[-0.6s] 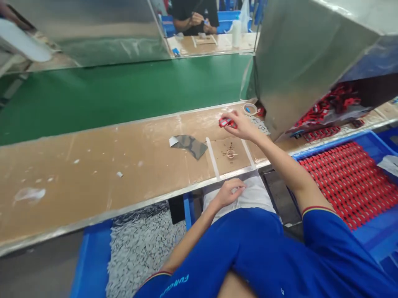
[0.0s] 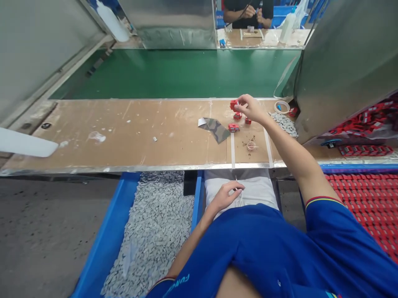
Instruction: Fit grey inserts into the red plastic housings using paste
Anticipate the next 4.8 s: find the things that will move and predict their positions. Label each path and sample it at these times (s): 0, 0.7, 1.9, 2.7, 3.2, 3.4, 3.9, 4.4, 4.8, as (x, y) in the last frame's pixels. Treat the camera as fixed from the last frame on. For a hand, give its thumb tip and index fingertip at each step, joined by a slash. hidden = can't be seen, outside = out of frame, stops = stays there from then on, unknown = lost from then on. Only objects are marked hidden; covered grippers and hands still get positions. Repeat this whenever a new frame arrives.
red plastic housing: (234, 105) (240, 198) (244, 179) (244, 159) stops
thin paste applicator stick: hidden hidden hidden (254, 141) (256, 144) (257, 147) (251, 153) (251, 153) (253, 142)
left hand: (242, 189)/(245, 191) (244, 205)/(239, 189) (249, 185)/(244, 176) (247, 163)/(245, 157) stops
right hand: (234, 108)/(235, 107) (240, 200)/(236, 189) (261, 183)/(258, 175) (258, 138)/(256, 141) (261, 139)/(261, 143) (264, 141)/(265, 145) (255, 150)/(256, 151) (255, 150)/(256, 151) (255, 140)/(255, 142)

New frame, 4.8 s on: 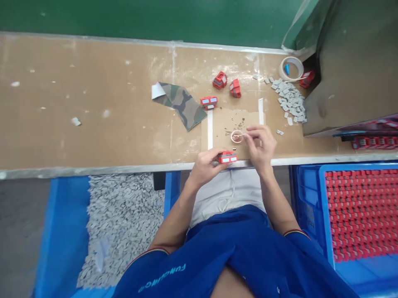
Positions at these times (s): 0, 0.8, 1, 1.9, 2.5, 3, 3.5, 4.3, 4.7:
small grey insert: hidden hidden (287, 115) (245, 155) (230, 155) hidden hidden hidden hidden
left hand: (232, 163)/(230, 154) (230, 163)/(230, 150) (228, 162)/(231, 145) (227, 163)/(232, 150) (228, 164)/(231, 153) (227, 166)/(232, 157) (230, 168)/(231, 149) (227, 169)/(231, 153) (225, 166)/(229, 154)
right hand: (245, 135)/(245, 136) (287, 116)/(282, 112) (287, 118)/(280, 115) (248, 154)/(244, 154) (233, 158)/(231, 162) (233, 162)/(231, 167) (233, 161)/(229, 160) (232, 164)/(229, 165) (230, 164)/(233, 170)

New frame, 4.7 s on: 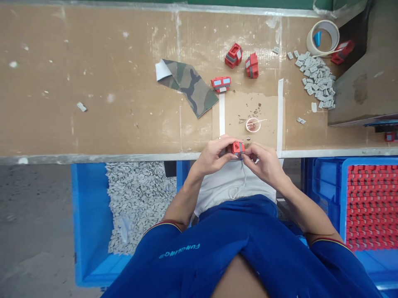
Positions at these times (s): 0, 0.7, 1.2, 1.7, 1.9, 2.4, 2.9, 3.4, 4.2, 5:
red plastic housing: (238, 147) (381, 146) (387, 141) (393, 136) stops
red plastic housing: (221, 84) (225, 86) (214, 108) (224, 127) (221, 133) (229, 133) (239, 142) (235, 139) (240, 144) (323, 181)
thin paste applicator stick: (258, 122) (258, 122) (258, 122) (258, 122) (259, 121) (262, 118) (263, 130) (262, 122) stops
left hand: (239, 157)/(243, 144) (229, 93)/(232, 81) (216, 106)/(210, 106) (219, 122)/(224, 104) (220, 137)/(224, 118) (237, 142)/(236, 123) (248, 152)/(238, 139) (243, 147)/(239, 137) (243, 151)/(241, 137) (254, 79)/(251, 57)
right hand: (244, 154)/(248, 161) (386, 150)/(381, 150) (397, 133)/(393, 137) (281, 138)/(284, 124) (260, 129)/(262, 117) (268, 118)/(265, 119) (275, 128)/(274, 130) (274, 122)/(272, 123) (275, 143)/(275, 136) (306, 184)/(325, 187)

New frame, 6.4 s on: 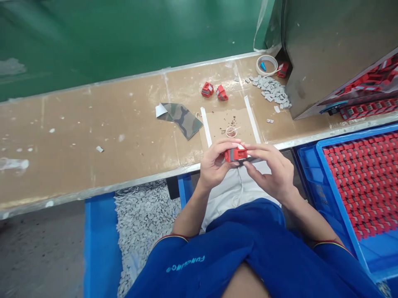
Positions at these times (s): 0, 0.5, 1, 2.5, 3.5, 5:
left hand: (239, 166)/(238, 147) (240, 177)/(235, 146) (239, 178)/(235, 150) (225, 164)/(230, 147) (235, 158)/(236, 138) (235, 160)/(239, 144)
right hand: (246, 162)/(243, 157) (242, 163)/(242, 163) (238, 164)/(240, 167) (231, 164)/(231, 146) (239, 153)/(230, 144) (236, 163)/(237, 148)

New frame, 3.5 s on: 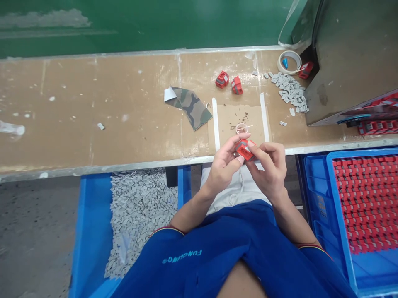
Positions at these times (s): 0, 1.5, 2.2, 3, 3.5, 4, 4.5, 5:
red plastic housing: (363, 128) (363, 128) (363, 128) (363, 128) (363, 128) (361, 128) (377, 136) outside
red plastic housing: (244, 150) (247, 155) (250, 160) (243, 158) (224, 144) (228, 146) stops
left hand: (246, 158)/(250, 137) (246, 160)/(251, 143) (247, 166)/(257, 152) (244, 164)/(246, 150) (225, 150)/(222, 139) stops
right hand: (250, 153)/(245, 143) (245, 164)/(250, 148) (247, 167)/(252, 152) (244, 166)/(247, 151) (346, 167)/(345, 163) (353, 133)/(361, 127) (366, 141)/(379, 133) (386, 153)/outside

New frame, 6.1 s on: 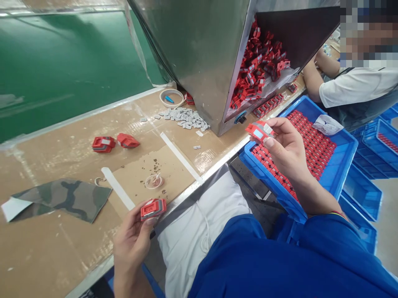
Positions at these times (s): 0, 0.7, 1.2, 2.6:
right hand: (264, 140)/(264, 127) (276, 130)/(260, 129) (275, 126)/(254, 132) (248, 127)/(247, 123)

